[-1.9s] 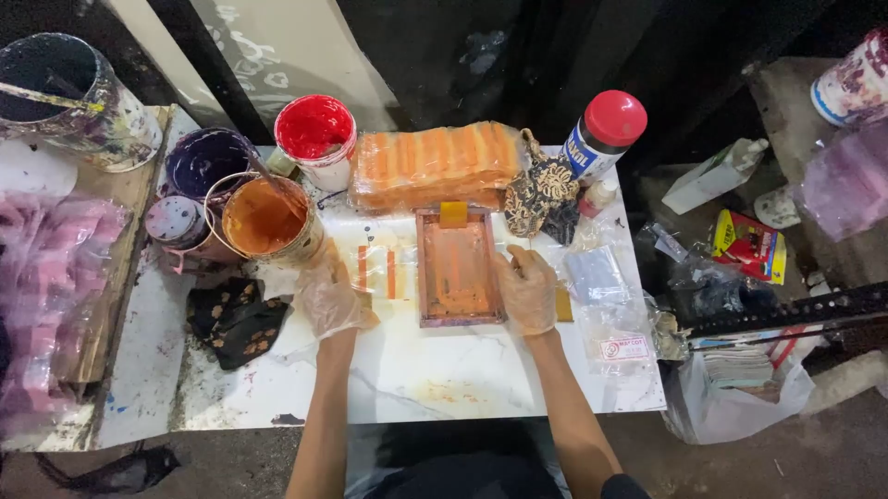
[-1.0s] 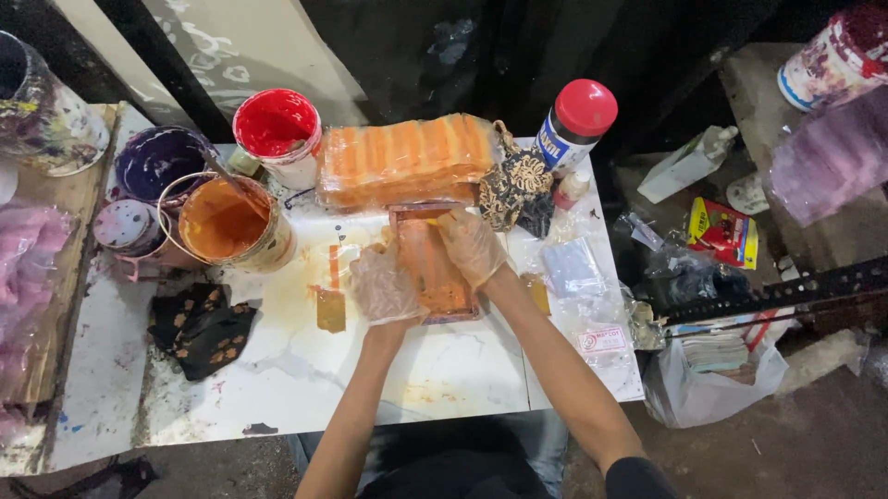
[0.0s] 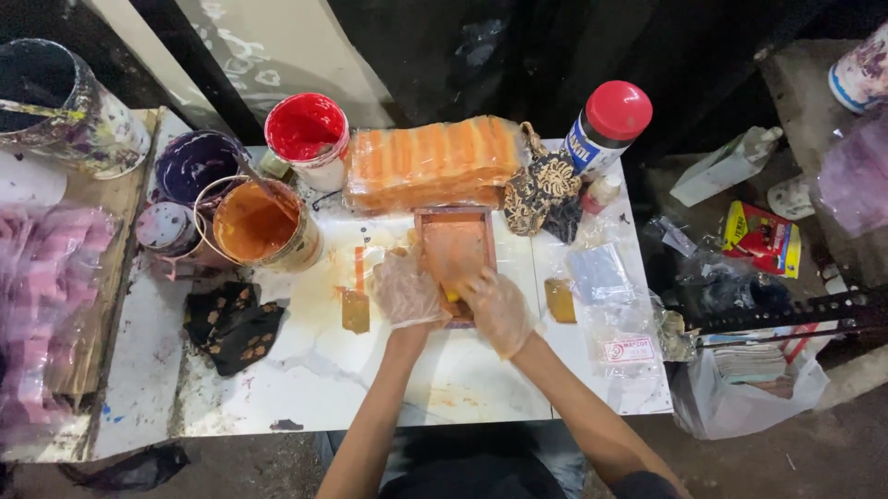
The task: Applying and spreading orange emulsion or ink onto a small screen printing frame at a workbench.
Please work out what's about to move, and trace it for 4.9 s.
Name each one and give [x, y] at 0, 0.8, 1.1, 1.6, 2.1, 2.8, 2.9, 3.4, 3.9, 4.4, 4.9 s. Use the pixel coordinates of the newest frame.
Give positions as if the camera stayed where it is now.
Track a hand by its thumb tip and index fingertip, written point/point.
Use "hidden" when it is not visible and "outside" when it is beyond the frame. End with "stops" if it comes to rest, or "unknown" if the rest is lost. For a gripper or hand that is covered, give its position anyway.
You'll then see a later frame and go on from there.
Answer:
yellow squeegee: [454, 292] [454, 290] [444, 242] [458, 287] [452, 293] [456, 289] [460, 297] [455, 271] [446, 239] [460, 287] [452, 295]
left hand: [431, 246]/[422, 240] [420, 270]/[427, 242] [417, 276]/[422, 246] [428, 275]/[428, 244] [439, 274]/[427, 245] [437, 270]/[422, 239] [444, 272]/[427, 239] [441, 271]/[420, 235] [421, 278]/[414, 240] [431, 272]/[419, 233] [429, 276]/[430, 238]
right hand: [466, 293]/[461, 301] [464, 293]/[452, 285] [447, 242]/[448, 246] [470, 281]/[469, 292] [462, 300]/[455, 297] [469, 292]/[462, 294] [468, 300]/[465, 303] [458, 271]/[458, 272] [449, 242]/[449, 243] [462, 283]/[466, 294] [459, 303]/[459, 307]

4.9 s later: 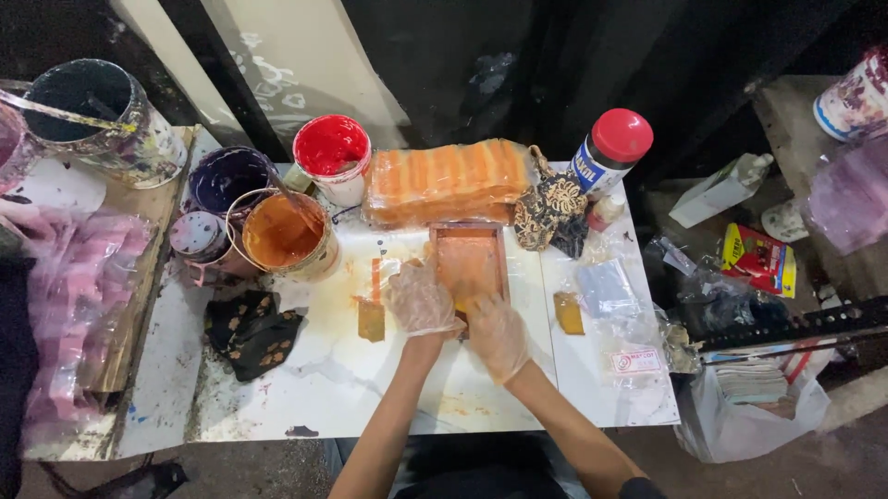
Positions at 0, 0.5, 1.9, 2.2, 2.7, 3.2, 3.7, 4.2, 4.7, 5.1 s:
small wooden screen printing frame: [469, 280] [472, 282] [467, 279] [467, 281] [470, 280] [502, 275] [554, 266] [482, 285] stops
yellow squeegee: [462, 304] [460, 255] [472, 230] [472, 230] [472, 230] [508, 219] [567, 210] [486, 233] stops
clear plastic sheet with orange stripes: [386, 273] [386, 273] [386, 273] [413, 286] [413, 286] [415, 289] [424, 290] [421, 287] [425, 287] [416, 278]
left hand: [442, 283]/[444, 247] [437, 281]/[436, 249] [365, 264]/[375, 263] [376, 274]/[354, 265] [382, 277]/[355, 264] [370, 275]/[347, 259] [370, 280]/[336, 257] [370, 274]/[340, 251] [370, 278]/[343, 258] [364, 267]/[337, 254]
right hand: [469, 311]/[468, 316] [461, 253]/[453, 258] [504, 271]/[507, 263] [496, 284]/[506, 294] [504, 285]/[511, 294] [539, 285]/[539, 278] [592, 286]/[596, 276] [519, 294]/[520, 291] [517, 289]/[522, 286] [516, 287]/[525, 278]

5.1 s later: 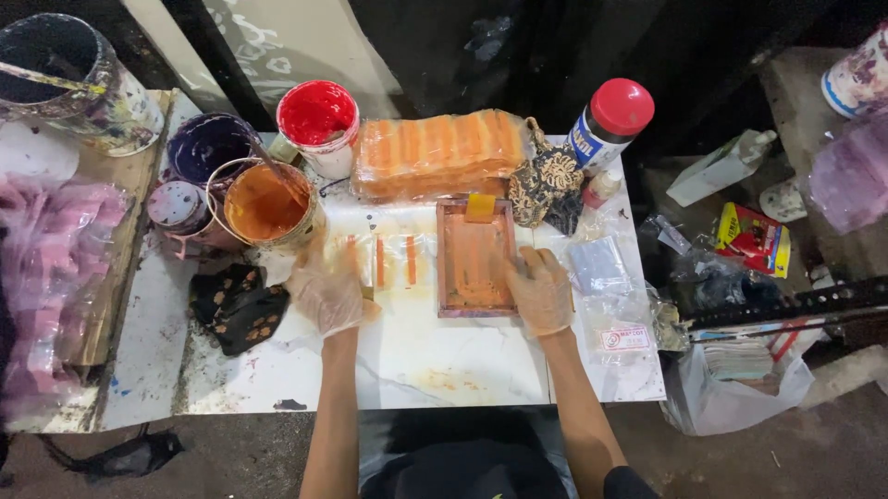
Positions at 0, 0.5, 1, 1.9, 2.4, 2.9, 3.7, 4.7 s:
yellow squeegee: [480, 207] [479, 208] [484, 218] [465, 250] [488, 231] [470, 273] [485, 267] [464, 231]
left hand: [354, 243]/[326, 229] [451, 253]/[436, 260] [443, 261]/[443, 259] [447, 250]/[444, 266] [443, 261]/[444, 271] [443, 265]/[442, 268] [442, 262]/[440, 262] [446, 261]/[446, 254]
right hand: [508, 264]/[518, 256] [488, 203]/[486, 195] [481, 223]/[484, 225] [466, 245]/[467, 255] [488, 231]/[494, 234] [472, 277]/[471, 277] [490, 269]/[486, 272] [467, 229]/[463, 232]

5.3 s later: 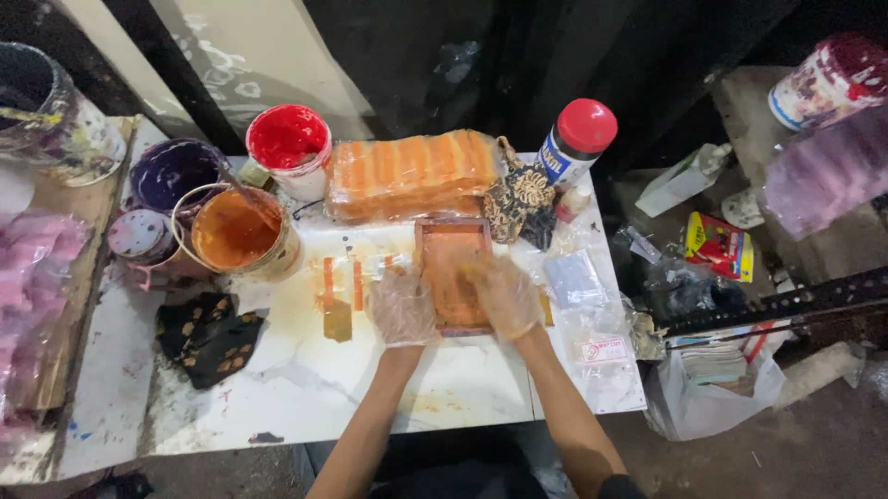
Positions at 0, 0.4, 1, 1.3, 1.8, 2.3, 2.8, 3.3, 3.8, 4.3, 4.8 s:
small wooden screen printing frame: [455, 276] [456, 275] [454, 276] [456, 276] [457, 279] [460, 278] [459, 276] [461, 277] [460, 276] [460, 276] [497, 258]
yellow squeegee: [466, 272] [450, 289] [444, 257] [460, 303] [454, 275] [456, 240] [461, 316] [458, 226] [463, 226] [463, 226] [496, 198]
clear plastic sheet with orange stripes: [370, 274] [370, 274] [370, 274] [370, 274] [370, 274] [370, 274] [370, 274] [370, 274] [370, 274] [398, 285] [395, 287]
left hand: [423, 275]/[418, 277] [425, 280]/[420, 274] [425, 271]/[426, 257] [421, 279]/[421, 275] [421, 283]/[421, 278] [427, 279]/[423, 276] [426, 281]/[423, 275] [423, 284]/[423, 282] [368, 268]/[353, 248] [375, 274]/[348, 234] [371, 273]/[355, 250]
right hand: [468, 272]/[468, 273] [453, 293]/[455, 299] [442, 248]/[442, 255] [470, 302]/[466, 308] [455, 278]/[453, 273] [455, 241]/[457, 243] [468, 313]/[462, 322] [465, 226]/[463, 227] [493, 252]/[500, 246] [492, 276]/[496, 278] [530, 260]/[527, 250]

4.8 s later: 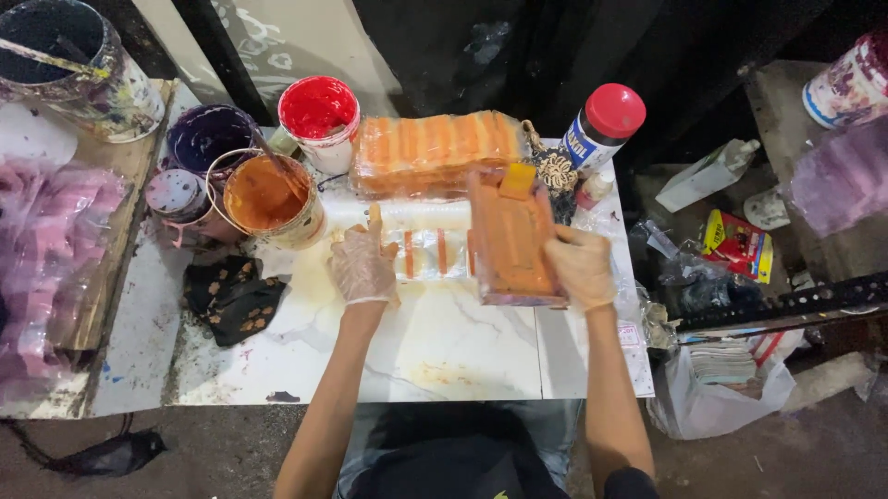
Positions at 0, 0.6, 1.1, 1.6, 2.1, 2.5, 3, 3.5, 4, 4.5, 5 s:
small wooden screen printing frame: [516, 240] [490, 291] [462, 330] stops
yellow squeegee: [519, 180] [463, 228] [408, 318] stops
clear plastic sheet with orange stripes: [422, 254] [408, 252] [414, 252] [416, 253] [417, 249] [431, 235] [447, 163] [449, 116] [448, 140] stops
left hand: [394, 245]/[379, 222] [329, 242]/[328, 231] [328, 240]/[326, 253] [336, 255]/[337, 254] [342, 253]/[338, 255] [350, 245]/[348, 232] [342, 143]/[333, 123] [361, 108]/[367, 72] [386, 117]/[404, 71] [438, 130]/[399, 92] [387, 101]/[367, 71]
right hand: [549, 243]/[547, 234] [517, 266]/[511, 259] [465, 288]/[465, 291] [482, 245]/[485, 236] [490, 246]/[490, 243] [516, 229]/[524, 203] [560, 167]/[580, 146] [535, 106]/[538, 95] [520, 103]/[543, 70] [499, 142]/[467, 123] [423, 187]/[420, 186]

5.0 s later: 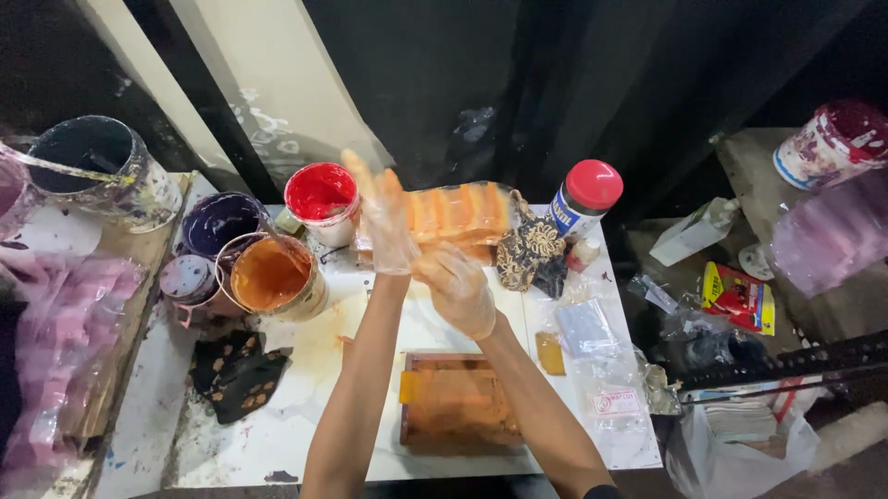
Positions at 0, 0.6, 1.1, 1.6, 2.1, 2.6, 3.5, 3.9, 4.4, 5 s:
blank clear plastic sheet: hidden hidden hidden hidden [597, 349] [580, 326] [582, 310] [529, 298] [482, 322] [432, 317]
left hand: [381, 186]/[362, 161] [354, 181]/[368, 181] [440, 293]/[431, 280] [480, 328]/[473, 344] [543, 297]/[551, 305] [551, 314]/[542, 312] [556, 270]/[542, 267] [508, 285]/[499, 297] [460, 289]/[470, 276] [371, 301]/[365, 301]
right hand: [413, 268]/[410, 267] [397, 297]/[409, 275] [568, 256]/[512, 199] [562, 252]/[535, 295] [677, 318]/[682, 316] [604, 317]/[617, 311] [607, 301]/[606, 295] [562, 286]/[562, 282] [494, 305]/[486, 300] [492, 304]/[498, 288]

